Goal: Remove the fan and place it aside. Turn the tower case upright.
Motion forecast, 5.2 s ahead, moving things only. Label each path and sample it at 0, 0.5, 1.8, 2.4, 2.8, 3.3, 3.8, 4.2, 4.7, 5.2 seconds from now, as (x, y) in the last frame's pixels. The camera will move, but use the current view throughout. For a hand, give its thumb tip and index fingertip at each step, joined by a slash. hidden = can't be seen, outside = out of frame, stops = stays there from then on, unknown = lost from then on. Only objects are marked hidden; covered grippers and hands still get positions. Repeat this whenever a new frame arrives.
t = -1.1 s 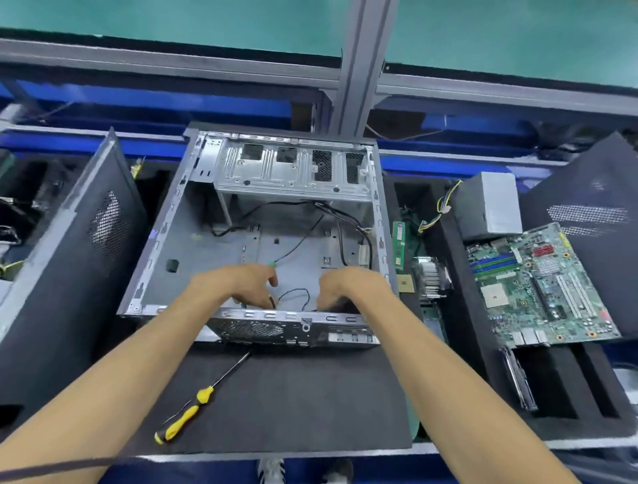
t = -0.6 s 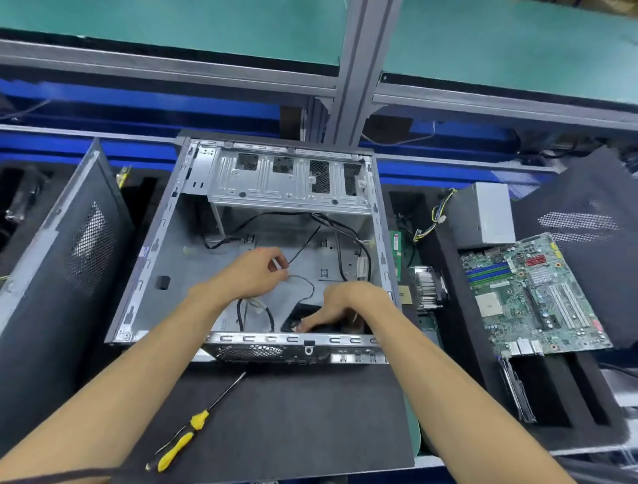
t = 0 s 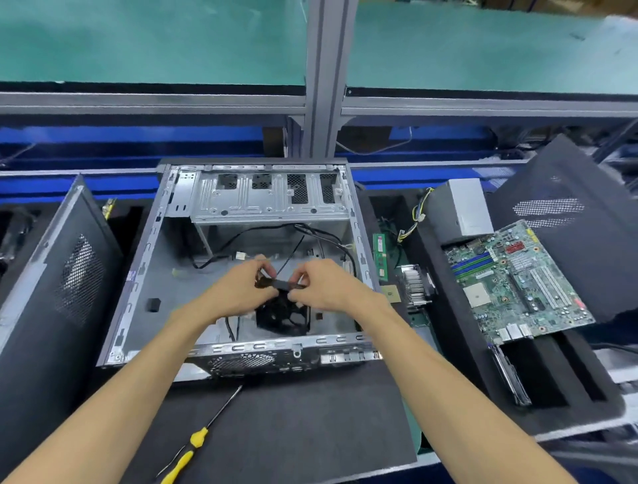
black cooling fan: (283, 307) (411, 259) (462, 411) stops
open computer tower case: (249, 261) (249, 261) (249, 261) (269, 275) (261, 272) (288, 239) (323, 184) (298, 176) (277, 188) (266, 186)
left hand: (276, 291)/(273, 279) (413, 259)/(410, 224) (437, 359)/(460, 364) (162, 284)/(130, 265) (139, 294)/(136, 296) (132, 263)/(135, 257) (148, 159)/(151, 127) (159, 98)/(191, 68) (178, 141)/(213, 105) (152, 169)/(194, 128)
right hand: (292, 294)/(293, 287) (430, 251)/(424, 236) (466, 304)/(454, 300) (357, 262)/(367, 241) (361, 260)/(365, 249) (408, 266)/(405, 248) (407, 281)/(420, 262) (307, 294)/(314, 290) (248, 303)/(251, 306) (264, 288)/(258, 304)

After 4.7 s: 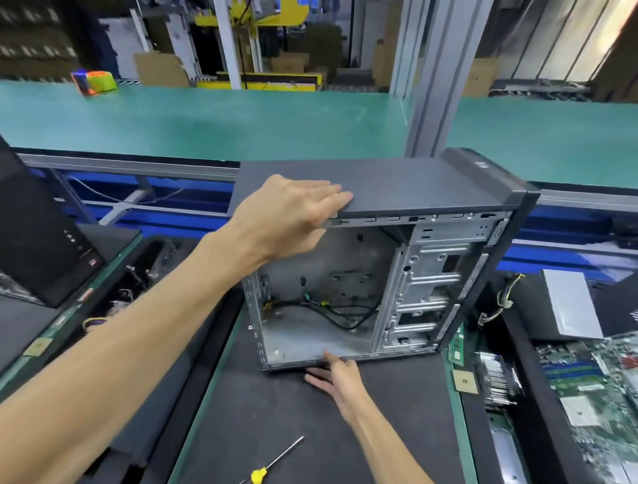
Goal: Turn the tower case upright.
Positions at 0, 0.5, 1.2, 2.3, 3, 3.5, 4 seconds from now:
open computer tower case: (369, 259) (362, 257) (351, 261) (347, 245) stops
yellow and black screwdriver: (260, 474) (260, 474) (260, 474) (260, 474) (260, 474) outside (342, 419)
left hand: (308, 220)/(336, 197) (285, 237)/(319, 211) (268, 298)/(229, 287) (248, 266)/(252, 269) (261, 274)/(254, 272) (268, 480)/(268, 452) (347, 403)/(340, 391)
right hand: (320, 354)/(322, 357) (337, 343)/(330, 357) (415, 317)/(465, 305) unknown

